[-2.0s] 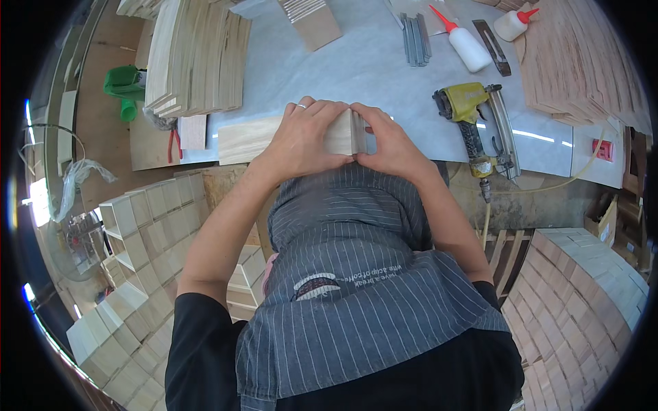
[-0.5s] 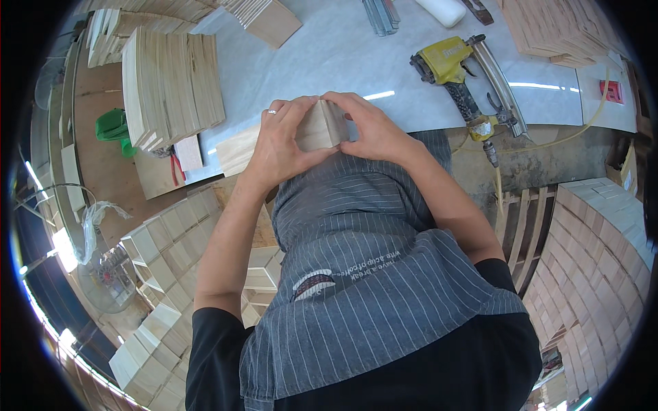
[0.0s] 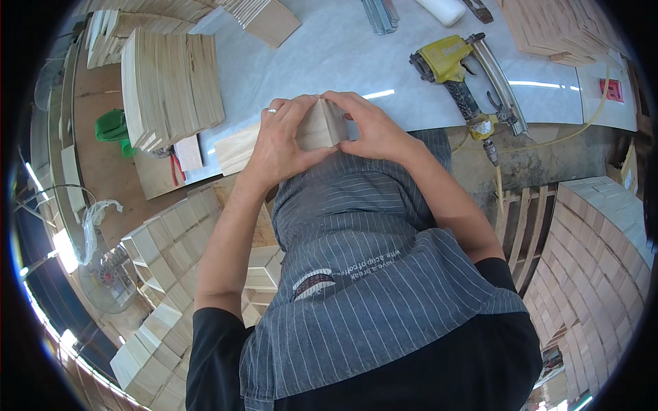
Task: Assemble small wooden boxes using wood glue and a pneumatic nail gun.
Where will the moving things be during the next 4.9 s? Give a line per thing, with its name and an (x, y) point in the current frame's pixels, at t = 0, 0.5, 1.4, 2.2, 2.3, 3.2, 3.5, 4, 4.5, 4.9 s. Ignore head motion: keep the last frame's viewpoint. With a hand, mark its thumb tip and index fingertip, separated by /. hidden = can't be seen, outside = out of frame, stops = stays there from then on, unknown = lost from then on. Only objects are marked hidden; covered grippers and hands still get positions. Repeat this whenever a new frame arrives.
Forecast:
long pale wooden board: (276, 139) (276, 139) (272, 138) (281, 133) (281, 131) (281, 131) (280, 131) (279, 131) (262, 160) (273, 134)
small wooden end panel: (338, 122) (339, 123) (341, 119) (353, 117) (354, 115) (355, 119) (354, 116) (353, 117) (223, 91) (228, 119)
yellow pneumatic nail gun: (463, 81) (463, 81) (465, 69) (403, 90) (399, 86) (390, 106) (392, 127) (392, 127) (465, 75) (440, 66)
left hand: (325, 150)/(317, 98) (326, 149)/(318, 99) (339, 144)/(331, 95) (349, 139)/(341, 95) (351, 138)/(343, 96) (352, 140)/(344, 96) (352, 139)/(342, 96) (354, 141)/(344, 97) (212, 112)/(230, 102) (227, 153)/(244, 137)

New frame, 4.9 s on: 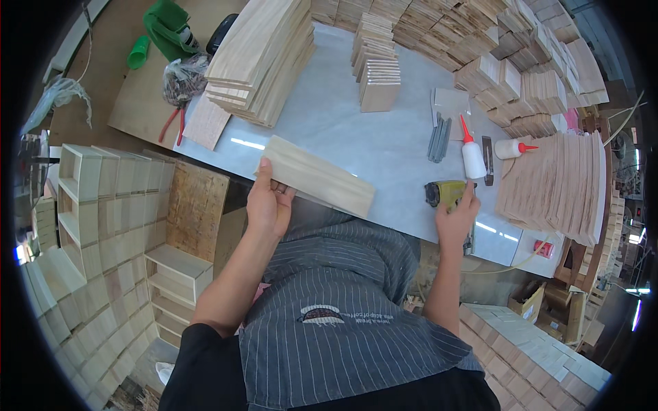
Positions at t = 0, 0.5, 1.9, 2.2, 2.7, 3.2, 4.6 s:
long pale wooden board: (318, 178) (322, 174) (318, 187) (324, 183) (327, 185) (332, 186) (320, 183)
small wooden end panel: (297, 137) (266, 156) hidden hidden hidden hidden hidden
small wooden end panel: (380, 98) (394, 102) (378, 209) (381, 208) stops
yellow pneumatic nail gun: (452, 202) (453, 211) (453, 211) (453, 211) (453, 211) (453, 211) (442, 212)
left hand: (261, 160)/(279, 156) (352, 240)/(354, 210) (350, 219)/(373, 180) (352, 218)/(376, 181) (350, 218)/(374, 181) (352, 219)/(375, 182) (372, 224)/(389, 189)
right hand: (440, 200)/(469, 176) (371, 107)/(425, 87) (361, 221)/(376, 182) (361, 219)/(379, 182) (361, 220)/(377, 182) (360, 219)/(376, 182) (435, 233)/(446, 213)

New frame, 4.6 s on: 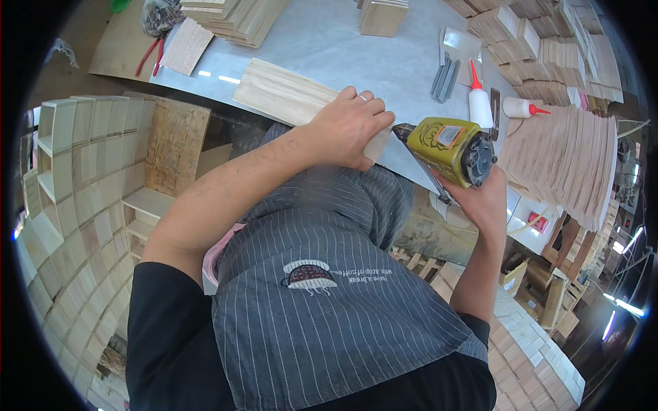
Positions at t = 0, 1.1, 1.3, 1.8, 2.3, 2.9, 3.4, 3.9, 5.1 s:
long pale wooden board: (305, 105) (305, 106) (305, 106) (322, 120) (337, 104) (328, 107) stops
small wooden end panel: hidden hidden hidden (259, 68) (274, 66) (260, 78) stops
small wooden end panel: (377, 144) (379, 144) (377, 143) (396, 130) (403, 123) (392, 128) stops
yellow pneumatic nail gun: (446, 152) (428, 181) (426, 180) (470, 175) (468, 168) (456, 166) stops
large white glue bottle with red nozzle: (479, 105) (479, 105) (479, 105) (479, 105) (479, 105) (514, 119) (360, 76) (349, 70) (438, 107)
left hand: (363, 159)/(386, 121) (363, 158)/(387, 120) (362, 158)/(386, 120) (327, 122)/(330, 107) (330, 131)/(334, 124) (346, 144)/(348, 103) (360, 142)/(360, 106) (362, 141)/(362, 106) (353, 138)/(355, 101)
right hand: (436, 176)/(450, 155) (424, 204)/(436, 192) (424, 202)/(438, 189) (459, 193)/(485, 167) (448, 177)/(475, 155) (506, 127)/(515, 123) (373, 96)/(401, 63) (367, 87)/(393, 57) (455, 133)/(466, 106)

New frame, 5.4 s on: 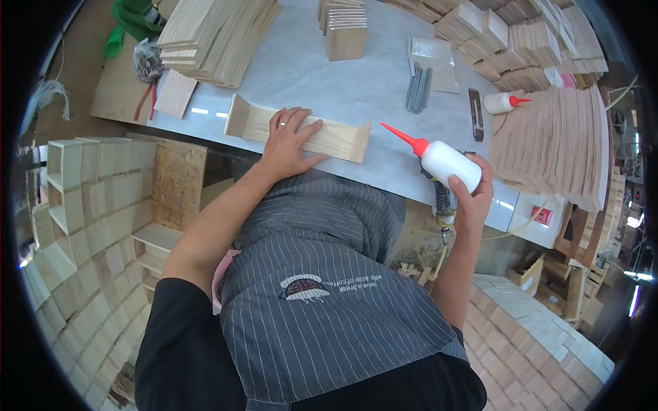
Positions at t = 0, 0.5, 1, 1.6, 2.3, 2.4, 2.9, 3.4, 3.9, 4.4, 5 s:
large white glue bottle with red nozzle: (447, 164) (437, 157) (436, 168) (438, 180) (460, 116) stops
long wooden board with knot: hidden hidden hidden hidden outside outside (345, 117) (304, 138) (314, 143) (298, 137) (294, 130)
left hand: (323, 156)/(320, 123) (320, 156)/(318, 123) (320, 156)/(318, 123) (320, 153)/(318, 119) (227, 2)/outside outside (315, 109)/(324, 123) (354, 158)/(376, 90) (337, 196)/(358, 177) (345, 214)/(362, 201) (361, 161)/(396, 123)
right hand: (452, 175)/(469, 156) (432, 169)/(452, 147) (432, 179)/(451, 157) (438, 192)/(452, 168) (462, 126)/(478, 123) (471, 133)/(489, 126) (430, 113)/(426, 88) (384, 147)/(375, 131) (391, 174)/(389, 135) (399, 165)/(386, 127) (416, 153)/(380, 140)

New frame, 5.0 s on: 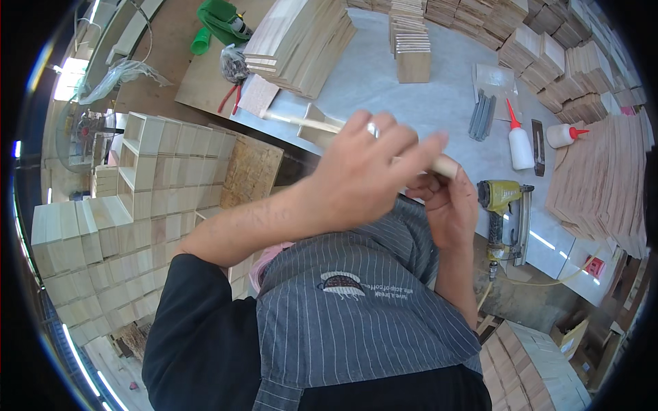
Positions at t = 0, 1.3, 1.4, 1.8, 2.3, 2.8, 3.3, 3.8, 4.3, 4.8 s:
long wooden board with knot: (350, 136) (351, 160) (351, 159) (350, 165) (329, 170) (352, 135) (354, 143) (351, 148) (337, 156) (324, 159)
left hand: (405, 169)/(437, 135) (346, 70)/(413, 118) (330, 67)/(415, 112) (323, 72)/(414, 118) (373, 134)/(356, 109) (386, 178)/(406, 135) (393, 184)/(406, 141) (392, 184)/(403, 138) (385, 176)/(387, 133) (375, 164)/(357, 136)
right hand: (462, 170)/(430, 156) (403, 183)/(427, 137) (406, 183)/(428, 139) (404, 182)/(426, 138) (400, 191)/(424, 147) (392, 189)/(417, 150) (398, 184)/(421, 142) (399, 184)/(421, 141) (396, 179)/(419, 137) (477, 152)/(497, 121)

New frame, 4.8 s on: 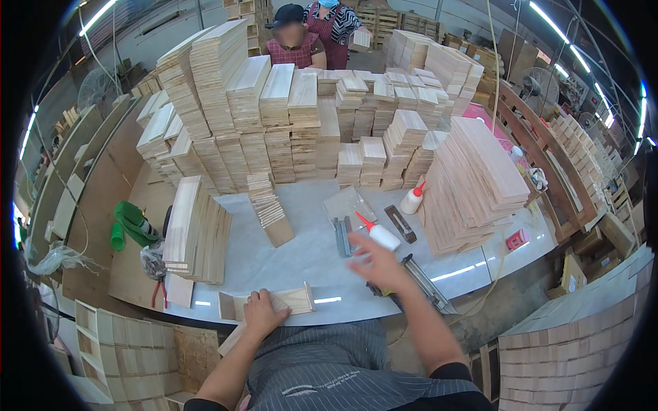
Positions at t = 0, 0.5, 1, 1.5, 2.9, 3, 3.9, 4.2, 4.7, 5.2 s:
small square wooden box: (361, 39) (361, 39) (357, 46) (268, 44) (272, 297) (268, 311) (334, 304) (335, 290) (337, 292) (333, 300)
dark slotted metal blade: (400, 223) (400, 223) (400, 223) (400, 223) (400, 223) (400, 223) (400, 223) (403, 221) (422, 230) (390, 288)
left hand: (289, 313)/(266, 298) (281, 312)/(261, 285) (282, 324)/(258, 292) (273, 310)/(254, 283) (329, 313)/(275, 245) (323, 313)/(286, 250) (342, 330)/(329, 296) (341, 320)/(325, 285) (340, 320)/(333, 304) (346, 317)/(336, 316)
right hand: (347, 267)/(351, 236) (384, 100)/(393, 92) (368, 59)/(394, 41) (360, 125)/(376, 71) (336, 300)/(346, 246) (362, 282)/(361, 249) (409, 256)/(412, 243) (406, 236)/(418, 227) (426, 223)/(429, 221) (398, 273)/(397, 269)

